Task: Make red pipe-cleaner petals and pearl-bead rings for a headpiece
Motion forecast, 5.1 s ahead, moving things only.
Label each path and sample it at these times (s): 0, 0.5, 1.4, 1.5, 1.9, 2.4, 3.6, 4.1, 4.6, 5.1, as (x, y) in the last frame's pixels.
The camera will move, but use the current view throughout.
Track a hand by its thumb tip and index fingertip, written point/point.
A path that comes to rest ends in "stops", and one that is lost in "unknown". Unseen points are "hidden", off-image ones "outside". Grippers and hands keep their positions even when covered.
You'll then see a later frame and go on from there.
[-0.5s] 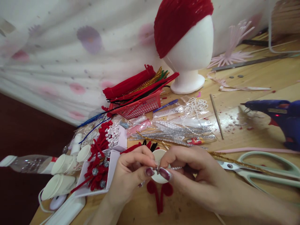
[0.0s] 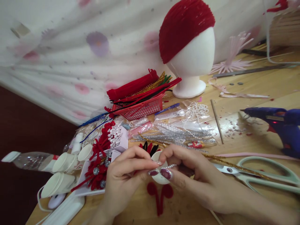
wire strung with pearl beads: (169, 166) (172, 168) (177, 171) (177, 171) (175, 172) (166, 171) (172, 168) (172, 166) (164, 162) (166, 166)
left hand: (156, 167)/(162, 164) (160, 177)/(157, 161) (159, 178)/(147, 152) (159, 178)/(147, 153) (159, 175)/(148, 155) (155, 175)/(148, 160) (156, 174)/(146, 159) (156, 170)/(150, 161) (148, 159)/(146, 149) (155, 149)/(149, 140)
right hand: (162, 172)/(159, 171) (162, 171)/(162, 177) (166, 177)/(164, 179) (165, 176)/(164, 180) (163, 175)/(162, 180) (161, 180)/(157, 180) (161, 173)/(158, 179) (162, 169)/(159, 175) (164, 160)/(153, 163) (171, 152)/(157, 171)

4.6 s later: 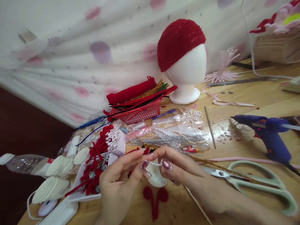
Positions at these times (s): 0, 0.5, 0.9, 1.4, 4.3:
wire strung with pearl beads: (159, 164) (161, 168) (167, 163) (165, 165) (181, 163)
left hand: (144, 162)/(143, 152) (152, 152)/(146, 143) (146, 149)/(148, 144) (148, 154)/(153, 159) (165, 167)/(167, 181)
right hand: (159, 162)/(149, 165) (165, 154)/(153, 172) (168, 150)/(157, 164) (164, 150)/(157, 166) (166, 148)/(172, 153)

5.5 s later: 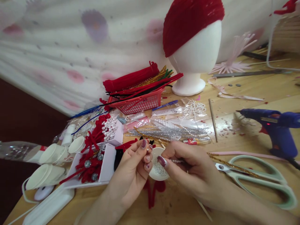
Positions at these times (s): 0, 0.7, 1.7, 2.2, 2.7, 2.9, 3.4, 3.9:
wire strung with pearl beads: (177, 161) (174, 161) (174, 158) (175, 159) (173, 159) (174, 158) (171, 157) (166, 153)
left hand: (154, 147)/(147, 145) (153, 143)/(147, 147) (152, 144)/(146, 146) (154, 148)/(147, 147) (152, 146)/(147, 149) (153, 146)/(147, 147) (149, 145)/(146, 147) (148, 146)/(149, 146)
right hand: (161, 160)/(165, 174) (160, 159)/(167, 172) (160, 156)/(163, 169) (158, 157)/(163, 167) (158, 159)/(162, 169) (158, 157)/(163, 167) (158, 156)/(160, 166) (158, 155)/(159, 167)

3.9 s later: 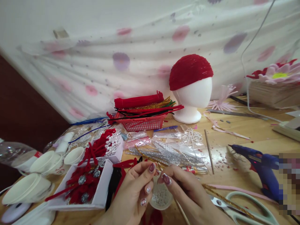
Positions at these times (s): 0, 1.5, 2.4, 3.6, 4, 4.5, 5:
wire strung with pearl beads: (170, 178) (170, 182) (177, 182) (179, 186) (173, 184) (171, 179) (169, 176)
left hand: (156, 168)/(153, 168) (159, 168)/(154, 167) (162, 171)/(158, 172) (164, 177)/(159, 175) (162, 181)/(172, 184) (165, 178)/(171, 180) (164, 166)/(164, 169)
right hand: (163, 178)/(162, 191) (158, 188)/(156, 187) (167, 179)/(165, 193) (168, 184)/(172, 200) (176, 173)/(178, 199) (170, 180)/(173, 195) (168, 180)/(170, 197)

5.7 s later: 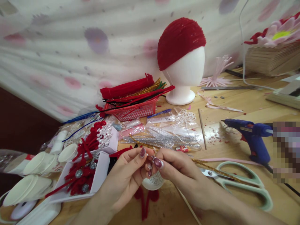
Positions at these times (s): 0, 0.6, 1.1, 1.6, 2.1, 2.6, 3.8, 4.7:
wire strung with pearl beads: (156, 159) (162, 152) (168, 137) (177, 136) (182, 132) (175, 137) (170, 143) (165, 155)
left hand: (151, 152)/(153, 153) (160, 151)/(161, 154) (169, 133)/(166, 140) (163, 130)/(164, 136) (155, 150)/(156, 156) (157, 148)/(159, 152) (159, 150)/(161, 156) (163, 147)/(158, 151)
right hand: (153, 161)/(157, 177) (161, 152)/(162, 172) (169, 143)/(169, 161) (177, 136)/(177, 147) (184, 130)/(181, 142) (176, 133)/(174, 143) (170, 139)/(173, 150) (166, 158)/(167, 169)

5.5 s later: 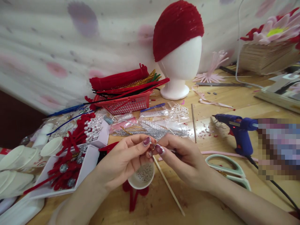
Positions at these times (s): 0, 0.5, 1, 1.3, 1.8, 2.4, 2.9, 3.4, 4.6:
wire strung with pearl beads: (162, 149) (166, 152) (157, 144) (155, 144) (165, 137) (147, 132) (146, 134) (136, 133) (138, 129)
left hand: (154, 141)/(154, 143) (156, 144)/(155, 143) (155, 139)/(153, 143) (146, 138)/(148, 144) (137, 148)/(141, 141) (136, 132)/(148, 134) (130, 137)/(146, 137) (134, 134)/(136, 142) (142, 134)/(144, 129)
right hand: (157, 148)/(155, 159) (155, 154)/(157, 161) (158, 145)/(161, 157) (154, 144)/(158, 155) (168, 120)/(174, 127) (142, 135)/(153, 138) (142, 110)/(142, 133) (151, 125)/(149, 125) (149, 127)/(147, 124)

